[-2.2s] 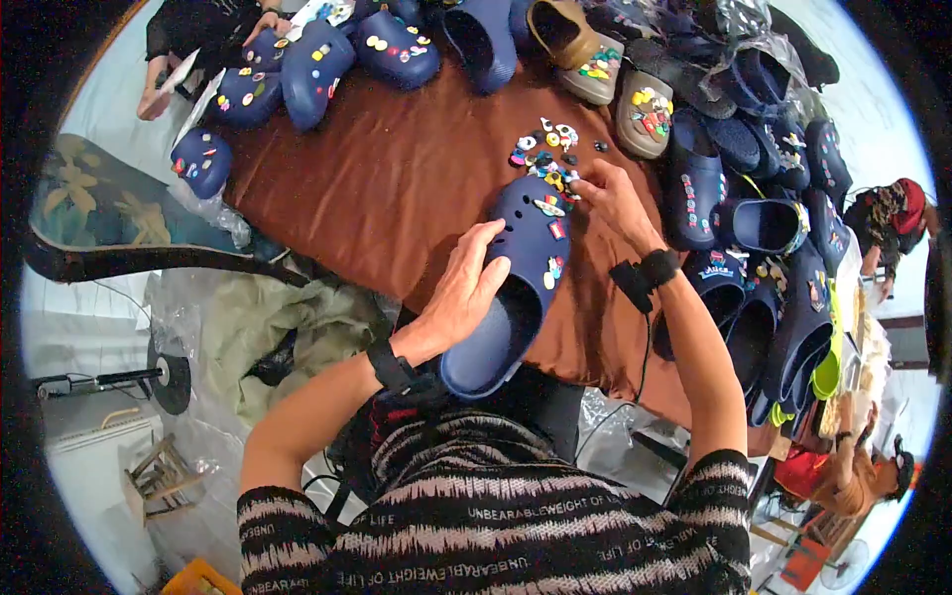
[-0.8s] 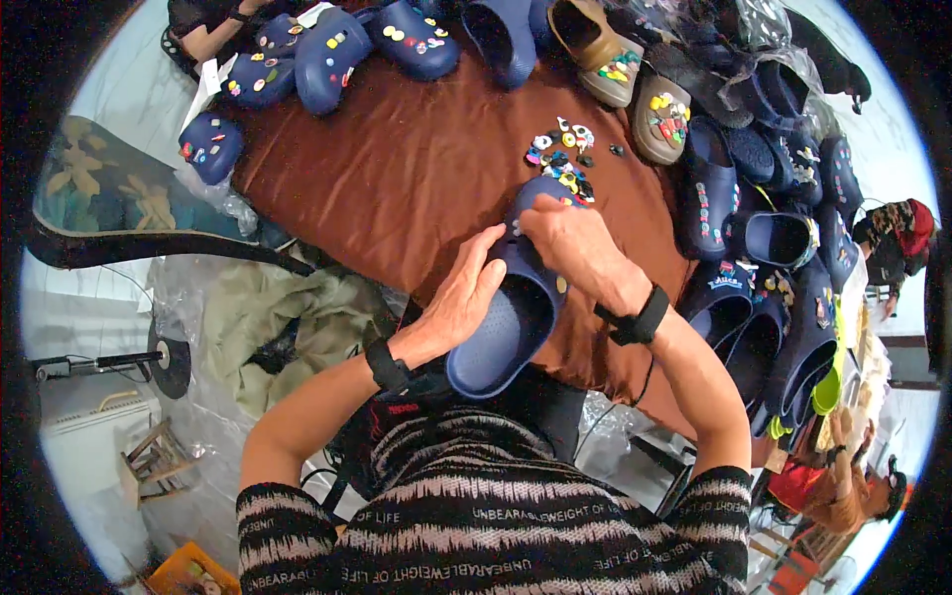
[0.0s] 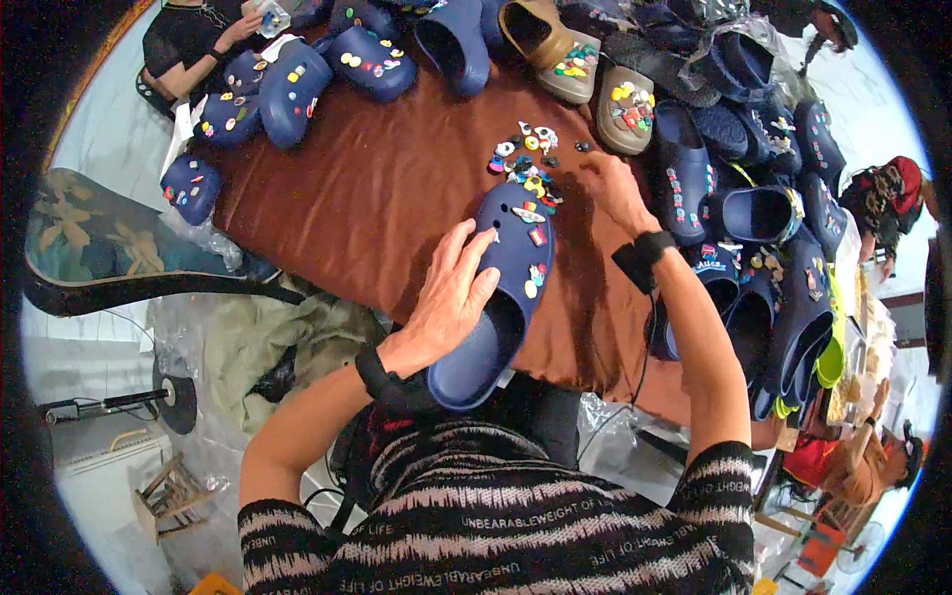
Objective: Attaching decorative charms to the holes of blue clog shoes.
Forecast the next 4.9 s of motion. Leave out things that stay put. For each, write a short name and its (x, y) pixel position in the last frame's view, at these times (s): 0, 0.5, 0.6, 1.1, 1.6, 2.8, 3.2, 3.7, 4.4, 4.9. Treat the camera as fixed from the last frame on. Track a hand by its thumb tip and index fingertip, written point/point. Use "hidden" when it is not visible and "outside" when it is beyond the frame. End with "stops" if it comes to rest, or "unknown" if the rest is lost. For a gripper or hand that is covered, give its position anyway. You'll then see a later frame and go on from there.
red charm with black back: (582, 147) (578, 149) (575, 156) (569, 173) (517, 193) (506, 206) stops
right hand: (583, 171)/(578, 164) (584, 157)/(585, 150) (579, 160)/(580, 155) (580, 173)/(562, 174) (525, 201)/(524, 191) (523, 231)/(511, 223) (524, 217)/(509, 207) (567, 190)/(560, 177) (554, 192)/(560, 187) (571, 189)/(570, 187)

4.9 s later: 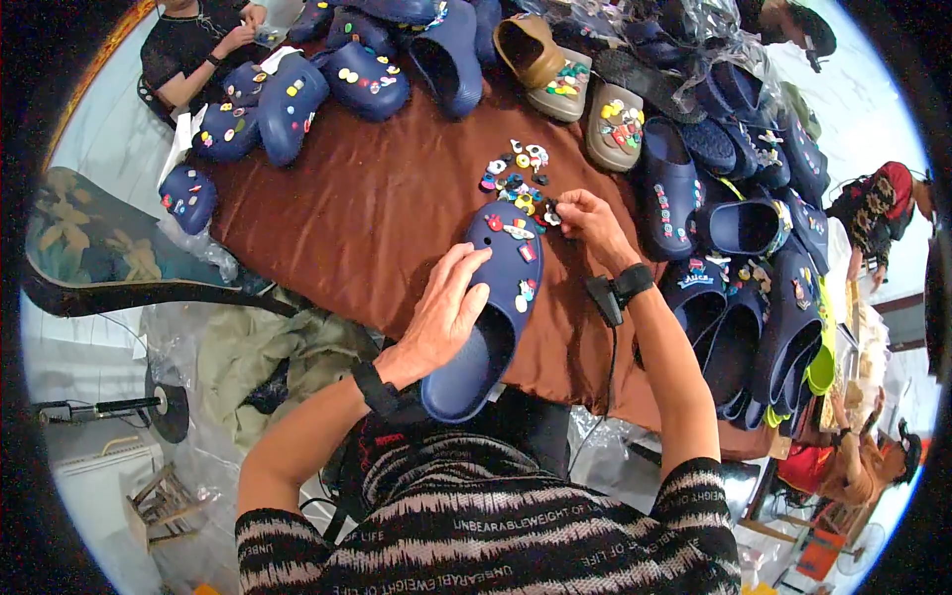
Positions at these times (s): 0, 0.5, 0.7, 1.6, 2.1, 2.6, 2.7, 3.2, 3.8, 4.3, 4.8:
yellow charm with black back: (553, 205) (552, 195) (532, 204) (477, 235) (472, 234) (471, 234) (471, 235) (477, 232) (487, 235) (488, 234) (495, 226)
left hand: (483, 290)/(483, 253) (482, 290)/(482, 255) (482, 288)/(479, 248) (482, 288)/(480, 255) (479, 287)/(475, 254) (480, 287)/(476, 253) (481, 288)/(476, 253) (468, 230)/(463, 234) (470, 232)/(472, 232) (466, 281)/(464, 249) (467, 283)/(469, 251)
right hand: (557, 205)/(557, 203) (554, 202)/(549, 199) (539, 211)/(536, 210) (507, 250)/(493, 239) (498, 248)/(483, 242) (503, 252)/(481, 240) (507, 258)/(482, 242) (506, 262)/(483, 238) (493, 233)/(490, 230) (494, 233)/(494, 234) (505, 225)/(507, 229)

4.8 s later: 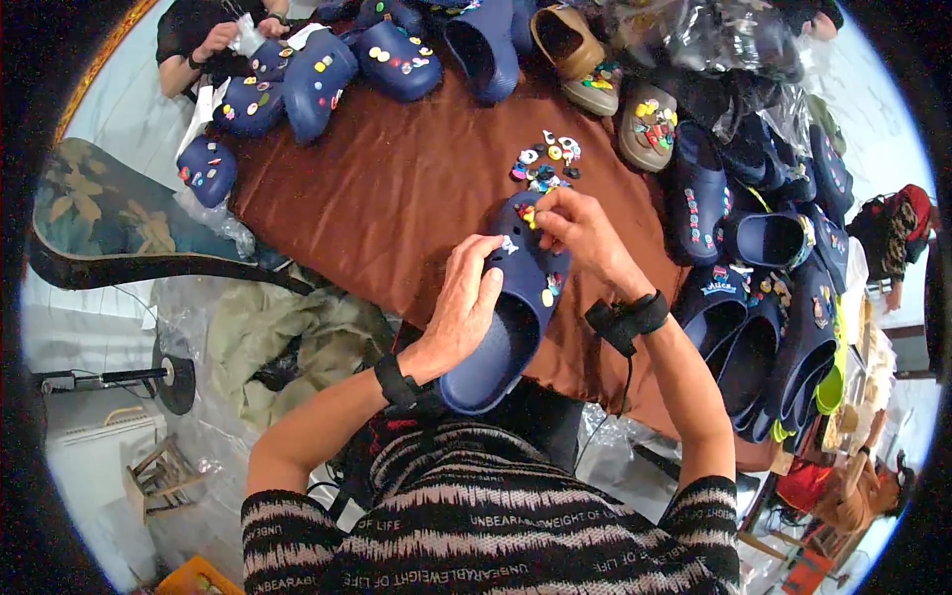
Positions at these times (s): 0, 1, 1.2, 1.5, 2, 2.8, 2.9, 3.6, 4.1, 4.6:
yellow charm with black back: (530, 217) (516, 231) (515, 231) (512, 238) (507, 237) (512, 227) stops
round red charm: hidden hidden hidden hidden hidden (570, 212) (566, 208) (577, 200) (506, 249) (499, 261)
left hand: (495, 272)/(499, 240) (497, 275)/(502, 245) (498, 274)/(503, 245) (493, 277)/(499, 249) (492, 274)/(500, 245) (490, 272)/(497, 243) (490, 272)/(497, 242) (490, 270)/(494, 239) (474, 275)/(474, 247) (482, 278)/(479, 246)
right hand: (536, 216)/(538, 220) (522, 228)/(539, 223) (524, 228)/(541, 224) (519, 235)/(526, 227) (509, 234)/(521, 220) (569, 221)/(573, 212) (564, 222)/(568, 207) (584, 194)/(575, 208) (506, 239)/(514, 251) (497, 255)/(519, 257)

